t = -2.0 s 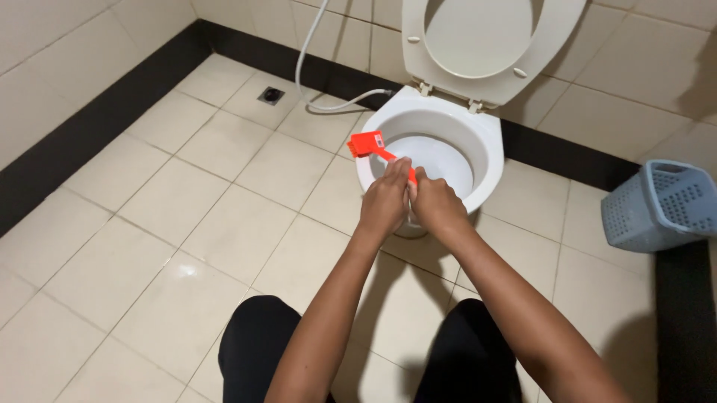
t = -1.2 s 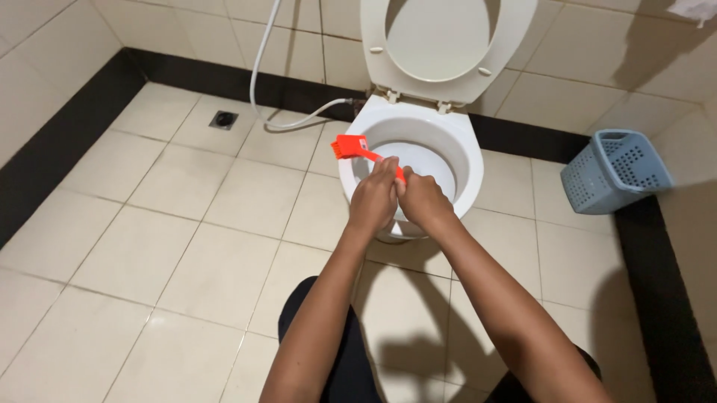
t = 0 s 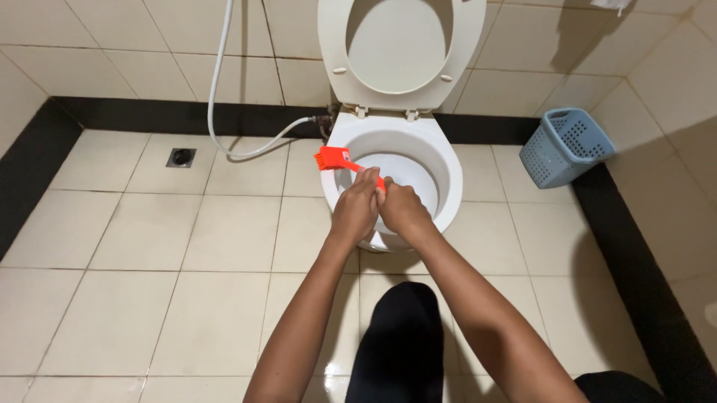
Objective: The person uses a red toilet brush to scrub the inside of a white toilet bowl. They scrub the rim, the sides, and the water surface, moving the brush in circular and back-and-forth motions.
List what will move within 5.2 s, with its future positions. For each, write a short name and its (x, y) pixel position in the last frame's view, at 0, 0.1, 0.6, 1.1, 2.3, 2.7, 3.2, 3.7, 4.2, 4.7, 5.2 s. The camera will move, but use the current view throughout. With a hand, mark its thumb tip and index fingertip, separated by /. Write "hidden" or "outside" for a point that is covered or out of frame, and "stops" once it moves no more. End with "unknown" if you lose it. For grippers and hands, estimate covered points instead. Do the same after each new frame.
red toilet brush: (357, 169) (358, 167) (365, 153) (413, 157) (402, 154) (424, 143) (421, 149) stops
left hand: (374, 190)/(375, 169) (375, 190)/(378, 169) (388, 174)/(388, 151) (443, 169)/(438, 144) (424, 163)/(424, 160) (448, 157)/(449, 153) (442, 166)/(444, 161) (443, 171)/(447, 167) (452, 168)/(448, 161) (443, 173)/(449, 164) (444, 170)/(445, 160)
right hand: (379, 189)/(384, 188) (379, 187)/(385, 184) (392, 171)/(395, 165) (455, 172)/(457, 162) (438, 163)/(448, 161) (464, 156)/(472, 148) (460, 163)/(475, 161) (460, 172)/(478, 166) (459, 168)/(477, 167) (461, 171)/(481, 170) (455, 173)/(473, 169)

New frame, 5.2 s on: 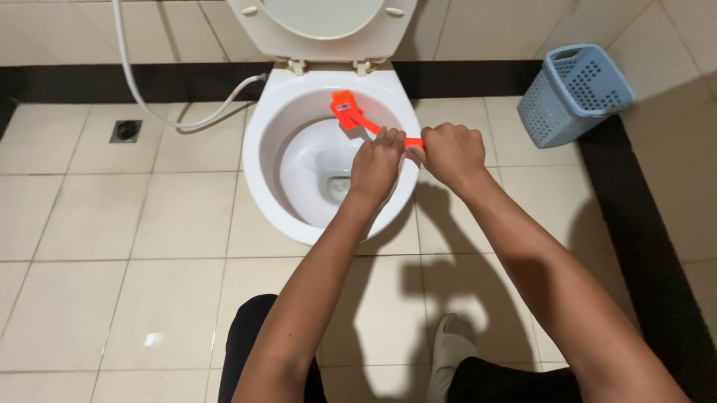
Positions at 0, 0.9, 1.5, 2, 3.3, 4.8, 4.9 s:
red toilet brush: (375, 130) (380, 129) (388, 127) (358, 129) (391, 131) (371, 142) (374, 142)
left hand: (397, 151)/(399, 139) (405, 152)/(405, 137) (406, 149)/(412, 140) (378, 150)/(383, 139) (407, 151)/(413, 141) (398, 161)/(396, 162) (408, 161)/(405, 160)
right hand: (409, 155)/(432, 150) (411, 153)/(439, 150) (424, 152)/(446, 150) (396, 149)/(419, 145) (428, 155)/(446, 150) (432, 165)/(430, 162) (438, 163)/(439, 162)

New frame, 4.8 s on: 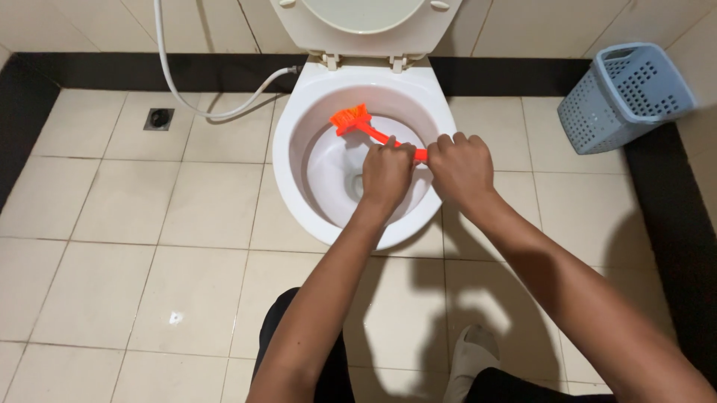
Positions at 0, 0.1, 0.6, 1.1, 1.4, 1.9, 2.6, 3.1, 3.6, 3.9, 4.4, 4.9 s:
red toilet brush: (383, 139) (387, 139) (423, 128) (412, 129) (410, 128) (411, 120) (386, 122) (392, 122) (369, 130) (367, 136) (362, 142) (336, 168)
left hand: (411, 159)/(409, 160) (421, 159)/(418, 158) (453, 156)/(452, 148) (434, 153)/(438, 137) (429, 150)/(435, 140) (435, 147)/(436, 131) (406, 147)/(408, 140) (420, 142)/(419, 138) (399, 144)/(401, 139) (394, 151)/(397, 141) (384, 171)/(383, 144) (361, 188)/(368, 171)
right hand: (446, 164)/(444, 161) (452, 162)/(454, 161) (476, 158)/(496, 155) (450, 155)/(477, 154) (446, 155)/(472, 154) (444, 145)/(471, 145) (423, 149)/(449, 148) (433, 146)/(458, 145) (415, 145)/(434, 138) (415, 146)/(433, 137) (409, 172)/(403, 163) (389, 192)/(379, 201)

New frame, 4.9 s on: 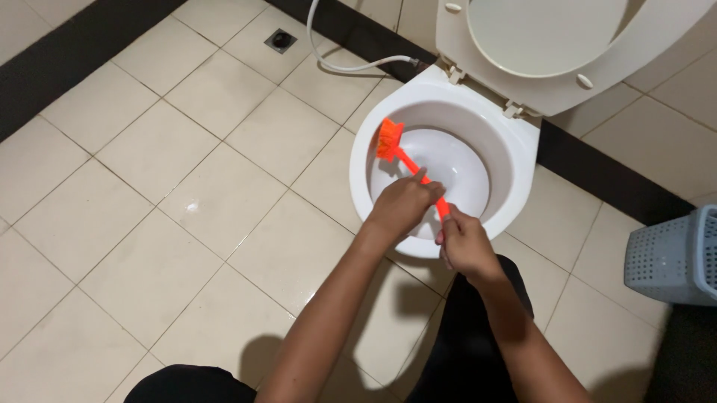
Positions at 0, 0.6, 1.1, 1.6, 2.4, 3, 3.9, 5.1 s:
red toilet brush: (413, 169) (411, 169) (408, 190) (408, 194) (402, 209) (394, 205) (426, 141) outside
left hand: (424, 199)/(438, 187) (421, 195)/(430, 191) (415, 224)/(424, 218) (430, 222)/(429, 217) (448, 240)/(441, 233) (442, 237)/(439, 233) (427, 177)/(435, 158) outside
right hand: (447, 216)/(432, 218) (438, 212)/(424, 215) (443, 236)/(433, 242) (453, 239)/(453, 257) (469, 252)/(451, 245) (463, 250)/(455, 270) (440, 186)/(442, 182) outside

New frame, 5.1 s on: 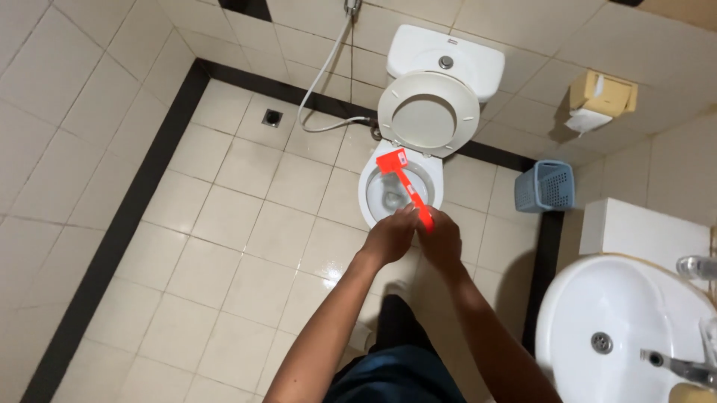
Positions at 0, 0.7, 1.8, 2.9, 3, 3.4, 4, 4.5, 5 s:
red toilet brush: (409, 188) (428, 174) (420, 179) (402, 204) (403, 204) (398, 207) (414, 220) (424, 225) (427, 231)
left hand: (408, 226)/(417, 215) (421, 217)/(432, 202) (395, 209)/(414, 200) (380, 227)/(400, 221) (381, 225)/(400, 219) (374, 223)/(393, 221) (398, 236)/(413, 235) (415, 240)/(424, 241) (420, 246)/(424, 247)
right hand: (415, 215)/(420, 211) (433, 208)/(442, 196) (407, 211)/(421, 205) (389, 224)/(403, 221) (389, 223)/(403, 220) (381, 223)/(388, 223) (395, 241)/(405, 238) (414, 249)/(420, 246) (417, 253)/(422, 250)

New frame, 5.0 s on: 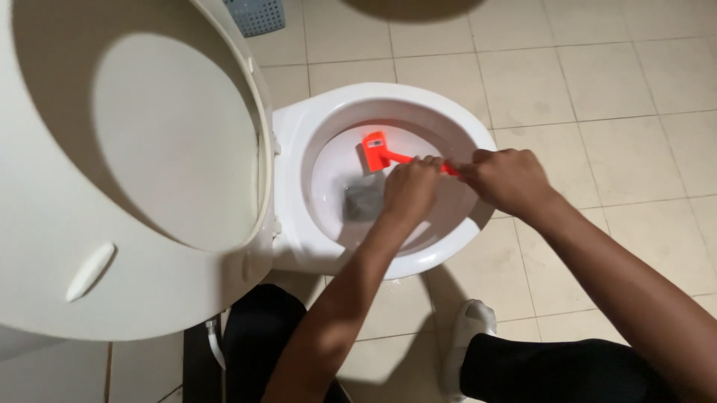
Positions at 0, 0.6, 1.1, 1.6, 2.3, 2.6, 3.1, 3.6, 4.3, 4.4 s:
red toilet brush: (406, 160) (414, 147) (409, 152) (417, 150) (394, 152) (432, 148) (393, 150) (429, 143) (436, 149) (419, 152)
left hand: (437, 173)/(435, 167) (445, 166)/(441, 161) (448, 166)/(438, 162) (455, 166)/(446, 157) (440, 164)/(429, 159) (473, 162)/(461, 158) (440, 159)/(426, 157) (465, 156)/(458, 145) (473, 159)/(465, 153) (461, 159)/(454, 153)
right hand: (464, 177)/(452, 168) (461, 166)/(471, 160) (458, 171)/(481, 162) (467, 172)/(487, 164) (452, 165)/(474, 157) (488, 161)/(512, 159) (453, 157)/(477, 148) (482, 155)/(509, 150) (486, 160)/(517, 154) (470, 162)/(505, 154)

